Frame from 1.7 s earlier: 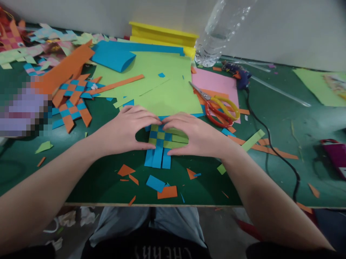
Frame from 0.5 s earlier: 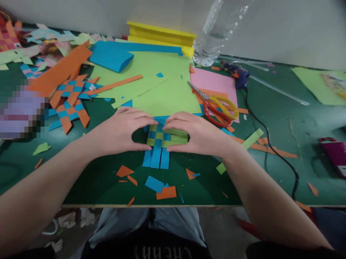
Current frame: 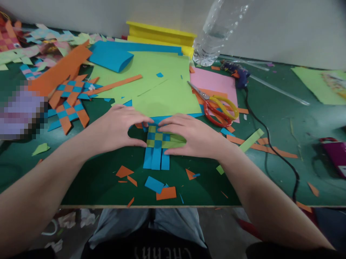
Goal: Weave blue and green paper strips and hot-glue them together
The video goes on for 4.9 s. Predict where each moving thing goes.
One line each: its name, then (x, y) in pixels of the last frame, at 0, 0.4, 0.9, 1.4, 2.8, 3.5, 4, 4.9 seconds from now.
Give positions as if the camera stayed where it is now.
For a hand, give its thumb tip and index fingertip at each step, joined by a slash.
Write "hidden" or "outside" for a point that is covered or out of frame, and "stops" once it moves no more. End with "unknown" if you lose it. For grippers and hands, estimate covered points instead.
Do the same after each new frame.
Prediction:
left hand: (153, 142)/(152, 124) (152, 133)/(146, 131) (156, 136)/(159, 128) (155, 140)/(162, 129) (153, 140)/(159, 131) (154, 140)/(160, 131) (156, 139)/(161, 132) (155, 139)/(170, 137)
right hand: (163, 155)/(158, 133) (163, 152)/(159, 132) (181, 138)/(184, 136) (181, 142)/(199, 137) (185, 142)/(199, 139) (170, 152)/(168, 136) (172, 151)/(177, 142) (176, 150)/(180, 145)

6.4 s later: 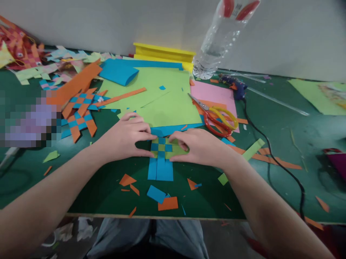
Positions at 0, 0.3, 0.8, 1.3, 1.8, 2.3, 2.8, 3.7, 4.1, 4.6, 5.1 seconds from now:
left hand: (157, 156)/(155, 140) (157, 151)/(154, 142) (157, 142)/(150, 143) (156, 142)/(153, 144) (157, 142)/(154, 143) (152, 135)/(156, 125) (145, 121)/(146, 114) (154, 136)/(158, 129) (152, 133)/(156, 131) (156, 136)/(155, 137) (155, 135)/(157, 135)
right hand: (169, 160)/(170, 144) (169, 160)/(171, 144) (168, 158)/(172, 145) (167, 155)/(171, 144) (173, 140)/(186, 146) (179, 131)/(180, 134) (176, 132)/(173, 127) (222, 100)/(219, 97) (245, 95)/(253, 90) (235, 90)/(242, 87) unknown

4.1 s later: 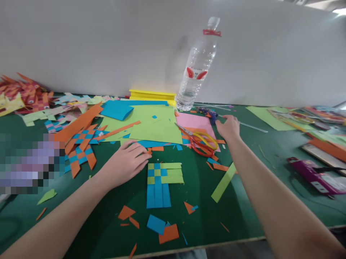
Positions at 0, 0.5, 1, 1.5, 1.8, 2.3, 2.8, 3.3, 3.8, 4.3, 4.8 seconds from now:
blue and green woven paper strips: (160, 180) (160, 180) (160, 180) (160, 180) (159, 180) (160, 181) (158, 172) stops
dark blue hot glue gun: (210, 114) (208, 113) (206, 116) (202, 122) (193, 128) (197, 125) (193, 128) (192, 129) stops
left hand: (148, 160)/(150, 158) (151, 163)/(150, 163) (150, 162)/(151, 162) (152, 168)/(148, 168) (155, 174)/(156, 169) (160, 184)/(164, 175) (156, 177)/(161, 166) (160, 192)/(155, 176) (125, 140)/(122, 142) (95, 134)/(87, 136) (130, 143)/(129, 143)
right hand: (216, 121)/(221, 118) (209, 118)/(213, 115) unknown

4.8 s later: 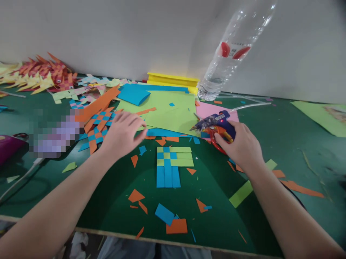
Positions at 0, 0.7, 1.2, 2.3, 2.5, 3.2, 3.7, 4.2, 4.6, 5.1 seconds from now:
left hand: (145, 129)/(143, 129) (173, 190)/(170, 163) (171, 187)/(170, 166) (171, 176)/(172, 168) (170, 171)/(171, 168) (172, 186)/(169, 167) (171, 171)/(170, 168) (171, 184)/(168, 167) (171, 167)/(169, 162) (168, 153)/(159, 160)
right hand: (215, 133)/(224, 122) (215, 134)/(224, 122) (215, 134)/(224, 122) (215, 134)/(223, 122) (215, 134)/(223, 122) (215, 134)/(223, 123) (215, 134)/(223, 123) (215, 134)/(224, 122) (217, 134)/(225, 122) (219, 140)/(224, 125)

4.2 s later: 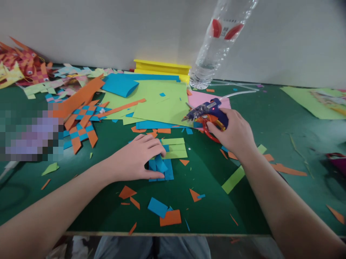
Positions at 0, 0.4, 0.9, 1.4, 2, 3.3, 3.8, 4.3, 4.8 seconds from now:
dark blue hot glue gun: (208, 109) (209, 109) (207, 113) (194, 128) (192, 132) (189, 133) (189, 133) (190, 131) (200, 123)
left hand: (164, 176)/(160, 160) (163, 159)/(160, 155) (159, 145)/(150, 154) (158, 147)/(155, 153) (158, 145)/(149, 153) (158, 145)/(147, 153) (158, 145)/(147, 153) (158, 145)/(147, 153) (156, 135)/(160, 149)
right hand: (208, 123)/(216, 110) (209, 123)/(217, 110) (211, 129)/(216, 112) (201, 144)/(203, 129) (199, 146)/(200, 134) (200, 144)/(199, 136) (199, 144)/(199, 135) (200, 142)/(201, 133) (207, 138)/(211, 123)

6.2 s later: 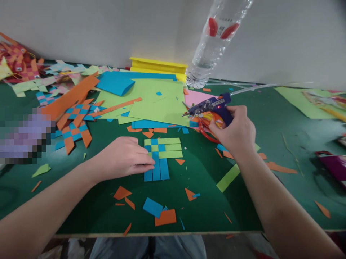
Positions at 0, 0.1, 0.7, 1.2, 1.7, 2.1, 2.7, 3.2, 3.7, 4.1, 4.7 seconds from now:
left hand: (156, 165)/(152, 166) (155, 165)/(152, 167) (157, 161)/(150, 160) (156, 155)/(152, 157) (159, 160)/(153, 158) (160, 166)/(153, 157) (159, 159)/(153, 158) (158, 153)/(153, 157) (163, 167)/(154, 158) (159, 155)/(154, 160) (164, 167)/(154, 158)

